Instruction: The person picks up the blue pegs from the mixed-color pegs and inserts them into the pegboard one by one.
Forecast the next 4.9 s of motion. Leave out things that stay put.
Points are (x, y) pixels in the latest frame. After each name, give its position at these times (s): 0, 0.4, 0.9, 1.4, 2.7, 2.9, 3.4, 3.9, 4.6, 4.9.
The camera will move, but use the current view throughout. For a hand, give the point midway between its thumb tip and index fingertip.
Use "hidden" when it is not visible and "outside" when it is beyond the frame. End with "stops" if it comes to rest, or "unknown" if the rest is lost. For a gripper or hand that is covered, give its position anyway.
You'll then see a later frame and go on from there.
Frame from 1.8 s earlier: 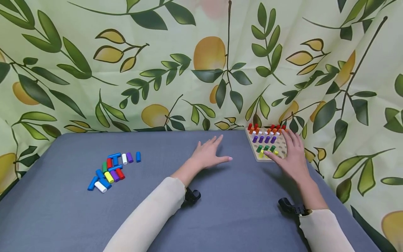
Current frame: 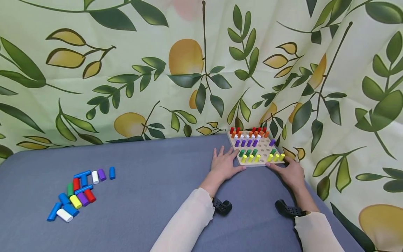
wooden pegboard with colored pegs: (254, 149) (249, 150) (238, 153) (226, 155) (211, 156) (205, 156) (185, 157) (166, 157) (157, 157) (157, 157)
left hand: (245, 159) (238, 161) (227, 164) unknown
right hand: (279, 163) (276, 161) (269, 168) (256, 169) (240, 171) (234, 172) (214, 172) (195, 170) (185, 170) (186, 170)

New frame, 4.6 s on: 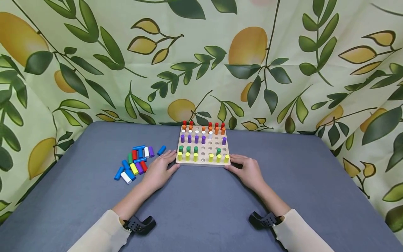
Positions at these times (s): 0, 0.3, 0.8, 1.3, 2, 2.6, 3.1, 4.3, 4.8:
blue peg: (162, 150) (162, 150) (164, 149) (166, 149) (171, 140) (180, 140) (180, 141) stops
left hand: (180, 160) (179, 160) (168, 144) (168, 151) (172, 137) (182, 140) (182, 141) (153, 132) (143, 141)

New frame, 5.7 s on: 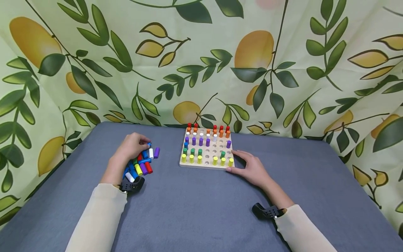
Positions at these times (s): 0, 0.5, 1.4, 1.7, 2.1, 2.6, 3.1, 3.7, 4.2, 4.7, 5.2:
blue peg: (148, 145) (152, 135) (173, 134) (180, 134) (189, 134) (193, 139) (193, 142) (193, 145) stops
left hand: (150, 144) (155, 136) (178, 133) (185, 134) (194, 132) (195, 133) (196, 138) (197, 141) stops

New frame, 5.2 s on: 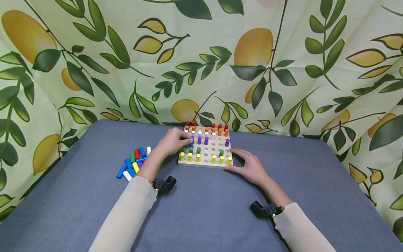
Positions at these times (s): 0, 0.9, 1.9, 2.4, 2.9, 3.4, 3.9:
left hand: (195, 142) (191, 138) (143, 148) (145, 151) (146, 151) (144, 142) (141, 141)

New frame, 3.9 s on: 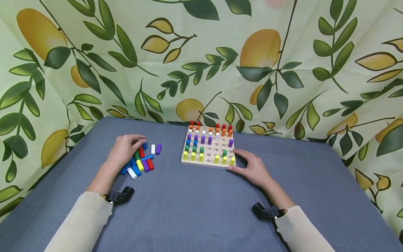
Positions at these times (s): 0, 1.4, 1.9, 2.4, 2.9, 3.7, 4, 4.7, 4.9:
blue peg: (144, 146) (197, 135) (204, 140) (203, 143) stops
left hand: (145, 139) (199, 130) (207, 135) (207, 138) (206, 140) stops

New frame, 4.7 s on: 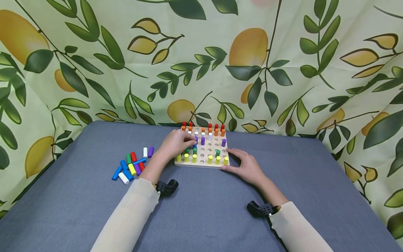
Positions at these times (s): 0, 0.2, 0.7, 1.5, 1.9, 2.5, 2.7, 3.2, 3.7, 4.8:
blue peg: (140, 161) (140, 161) (140, 161) (140, 161) (141, 161) (142, 160) (142, 161) (145, 160) (152, 155) (194, 135)
left hand: (198, 142) (198, 143) (198, 145) (192, 138) (161, 144) (143, 161) (144, 161) (148, 161) (156, 154) (198, 135)

